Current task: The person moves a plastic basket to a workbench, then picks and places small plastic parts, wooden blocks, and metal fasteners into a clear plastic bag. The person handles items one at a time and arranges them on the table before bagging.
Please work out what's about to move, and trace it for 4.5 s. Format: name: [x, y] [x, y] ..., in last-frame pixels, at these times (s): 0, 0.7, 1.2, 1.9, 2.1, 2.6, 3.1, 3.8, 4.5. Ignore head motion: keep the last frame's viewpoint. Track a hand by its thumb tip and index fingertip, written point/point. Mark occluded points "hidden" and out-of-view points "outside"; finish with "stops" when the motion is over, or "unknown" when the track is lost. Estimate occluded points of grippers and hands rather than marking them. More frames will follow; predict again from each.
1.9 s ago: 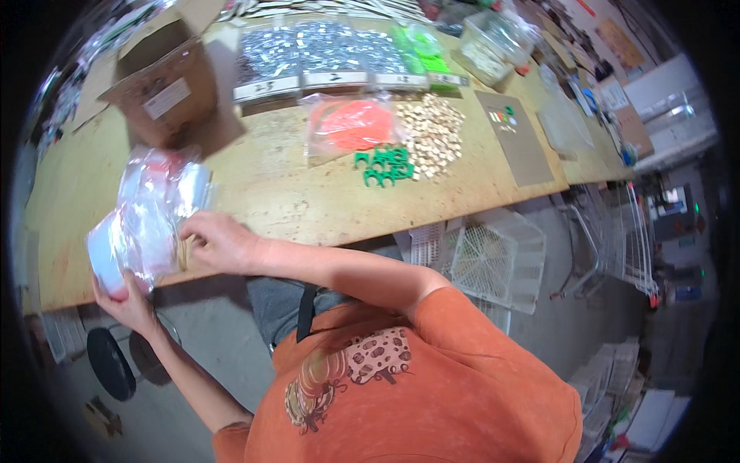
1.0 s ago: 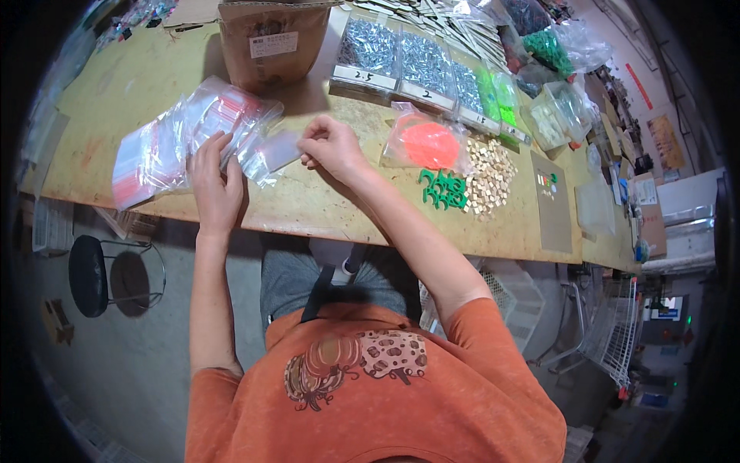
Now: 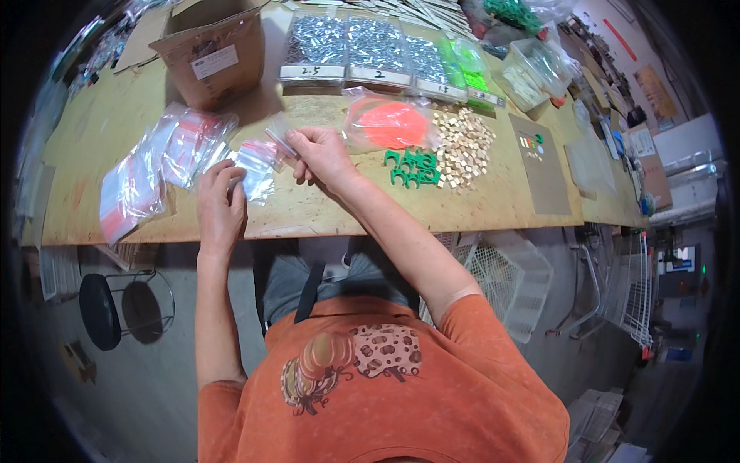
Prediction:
small clear zip bag: [281, 137] [295, 129] [310, 204] [320, 224] [325, 243] [336, 241] [351, 232] [360, 247] [359, 233]
left hand: [235, 185]/[235, 170] [236, 150]/[223, 130] [286, 196]/[281, 197] [297, 211]/[293, 198] [329, 246]/[322, 231] [325, 250]/[321, 254] [325, 262]/[331, 256] [344, 255]/[342, 254] [344, 240]/[344, 236]
right hand: [288, 134]/[282, 148] [305, 132]/[280, 148] [316, 193]/[305, 194] [321, 237]/[319, 243] [328, 235]/[330, 243] [334, 251]/[337, 259] [348, 242]/[350, 265] [372, 237]/[373, 257] [429, 181]/[434, 175]

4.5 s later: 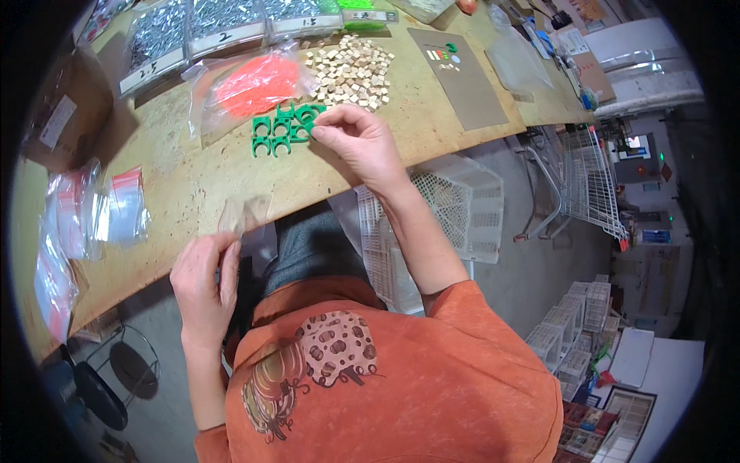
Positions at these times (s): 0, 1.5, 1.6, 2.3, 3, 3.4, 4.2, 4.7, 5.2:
small clear zip bag: [247, 231] [272, 252] [272, 252] [273, 261] [290, 272] [315, 213] [303, 196] [310, 197] [240, 198]
green C-shaped plastic clip: [317, 128] [267, 247] [267, 248] [279, 268] [294, 282] [321, 226] [306, 214] [313, 211] [247, 208]
clear bag of orange plastic pieces: [253, 87] [253, 87] [253, 87] [253, 87] [253, 87] [261, 80] [240, 81] [187, 128] [183, 131]
left hand: [234, 246]/[231, 243] [270, 263]/[273, 255] [272, 264]/[274, 257] [274, 267]/[265, 266] [279, 281]/[277, 272] [244, 112]/[247, 85] [228, 85]/[227, 84] [135, 165]/[134, 151] [176, 194]/[178, 175]
right hand: [313, 136]/[318, 126] [284, 256]/[289, 240] [284, 257]/[290, 242] [296, 270]/[298, 257] [305, 274]/[308, 265] [307, 180]/[304, 167] [298, 164]/[301, 161] [304, 163]/[306, 159] [208, 169]/[217, 150]

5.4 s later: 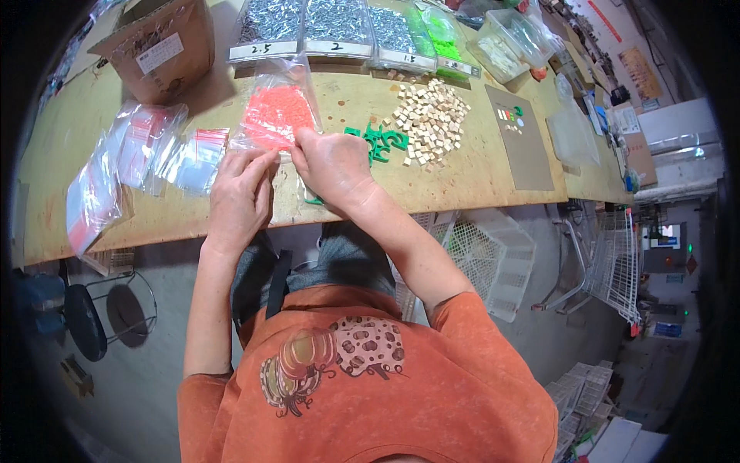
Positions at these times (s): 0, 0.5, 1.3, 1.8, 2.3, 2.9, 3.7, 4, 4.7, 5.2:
small clear zip bag: [311, 191] [281, 199] [335, 200] [354, 208] [352, 207] [352, 208] [317, 196] [306, 192] [298, 188] [335, 234]
green C-shaped plastic clip: [314, 200] [279, 210] [332, 216] [350, 222] [350, 221] [348, 221] [323, 204] [311, 195] hidden hidden
clear bag of orange plastic pieces: [279, 113] [289, 119] [294, 125] stops
pinch of small orange plastic pieces: hidden hidden hidden hidden hidden hidden [232, 194] [265, 198] hidden hidden
left hand: [263, 171]/[268, 155] [267, 151]/[255, 141] [270, 127]/[276, 124] [229, 143]/[247, 138] [226, 152]/[243, 144] [236, 144]/[245, 141] [201, 169]/[245, 171] [232, 153]/[281, 177] [262, 142]/[289, 169] [315, 248]/[327, 236]
right hand: [292, 153]/[305, 147] [280, 155]/[286, 161] [339, 156]/[339, 164] [355, 171]/[356, 179] [355, 174]/[357, 180] [353, 174]/[353, 180] [329, 206]/[327, 196] [313, 221]/[310, 207] [296, 222]/[295, 210] [340, 255]/[339, 247]

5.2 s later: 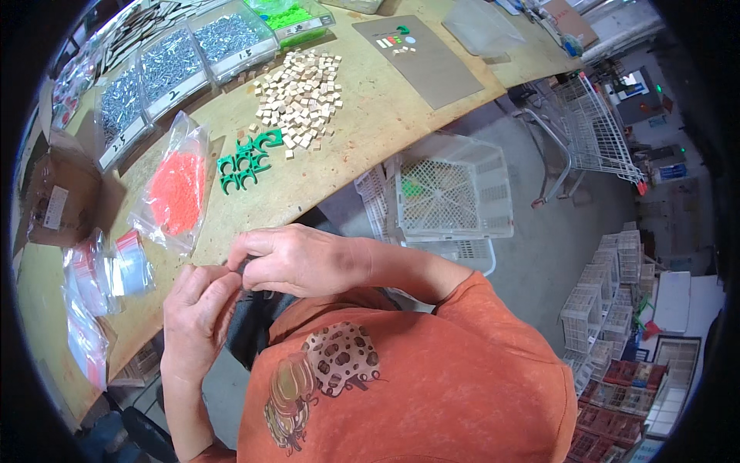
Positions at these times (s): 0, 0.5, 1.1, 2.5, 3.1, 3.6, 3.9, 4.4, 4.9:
small clear zip bag: [243, 273] [238, 283] [229, 228] [254, 221] [276, 271] [283, 279] [277, 260] [298, 274] [290, 243]
green C-shaped plastic clip: hidden [247, 283] [235, 231] hidden [286, 262] hidden hidden hidden hidden
few small wooden blocks: hidden [326, 129] [296, 150] [252, 217] hidden hidden hidden hidden [299, 248]
left hand: [237, 294]/[236, 281] [232, 301]/[228, 294] [240, 253]/[238, 241] [258, 248]/[263, 232] [265, 263]/[254, 265] [287, 293]/[276, 293] [284, 285]/[280, 276] [295, 296]/[285, 293] [283, 259]/[280, 250]
right hand: [257, 290]/[252, 283] [314, 148]/[325, 119] [300, 164]/[297, 149] [260, 209]/[250, 207] [284, 262]/[282, 251] [301, 280]/[297, 273] [305, 281]/[298, 271] [306, 267]/[305, 265] [308, 239]/[304, 238]

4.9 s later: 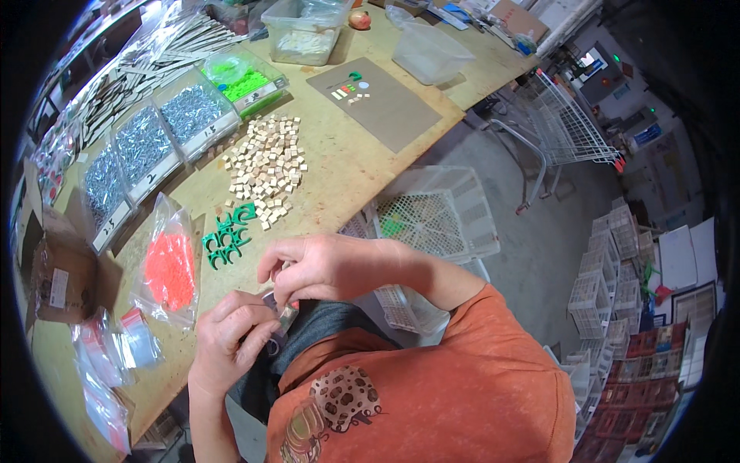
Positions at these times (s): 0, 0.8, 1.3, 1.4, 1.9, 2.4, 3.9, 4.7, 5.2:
small clear zip bag: [279, 310] [221, 189] [224, 188] [232, 191] [237, 198] hidden [264, 209] [163, 162] [146, 176]
green C-shaped plastic clip: hidden hidden [227, 191] [236, 196] [235, 201] hidden hidden hidden [159, 177]
few small wooden blocks: [287, 314] [225, 185] hidden hidden hidden hidden hidden hidden [146, 183]
left hand: [275, 324]/[271, 317] [221, 200]/[215, 194] [230, 208]/[224, 206] [238, 217]/[229, 217] [240, 216]/[237, 209] [265, 226]/[264, 216] [275, 239]/[270, 231] [177, 176]/[170, 177] [132, 180]/[130, 180]
right hand: [294, 304]/[290, 304] [250, 85]/[243, 84] [240, 101]/[253, 91] [242, 99]/[250, 91] [241, 92]/[238, 93] [245, 75]/[247, 75] [53, 265]/[51, 254] [291, 130]/[276, 139] [292, 148]/[275, 148]

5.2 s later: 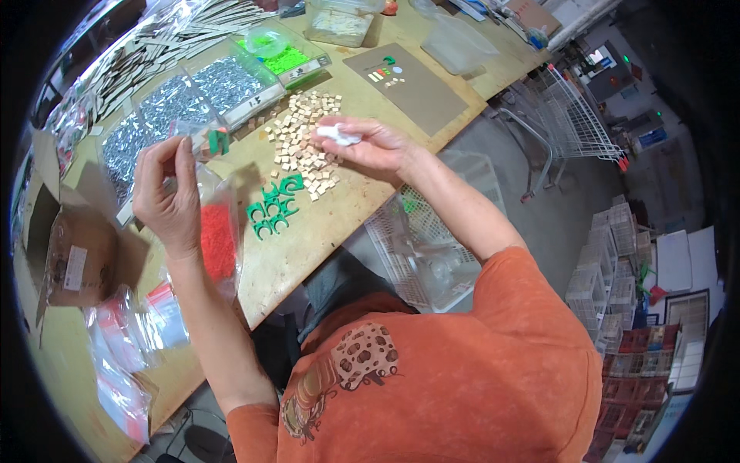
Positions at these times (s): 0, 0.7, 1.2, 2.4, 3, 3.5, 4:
small clear zip bag: [201, 139] [212, 139] [215, 141] [222, 142] [285, 160] [293, 164] [300, 171]
green C-shaped plastic clip: [217, 141] [228, 144] [229, 145] [237, 147] [294, 175] [299, 181] [304, 184]
pinch of small orange plastic pieces: [220, 130] [233, 132] [234, 134] [242, 135] [307, 163] [315, 174] [320, 177]
few small wooden blocks: [201, 146] [214, 148] [216, 150] [226, 152] hidden hidden hidden
handful of white plastic discs: [338, 135] [366, 132] stops
left hand: [185, 142]/[183, 142] [196, 145]/[195, 143] [197, 145]/[196, 142] [209, 146]/[208, 142] [257, 160]/[261, 154] [267, 162]/[269, 160] [279, 165]/[278, 162]
right hand: [343, 124]/[322, 123] [398, 113]/[389, 100] [401, 145]/[385, 134] [371, 160]/[372, 139] [375, 167]/[377, 157] [370, 164]/[374, 153] [368, 159]/[376, 150]

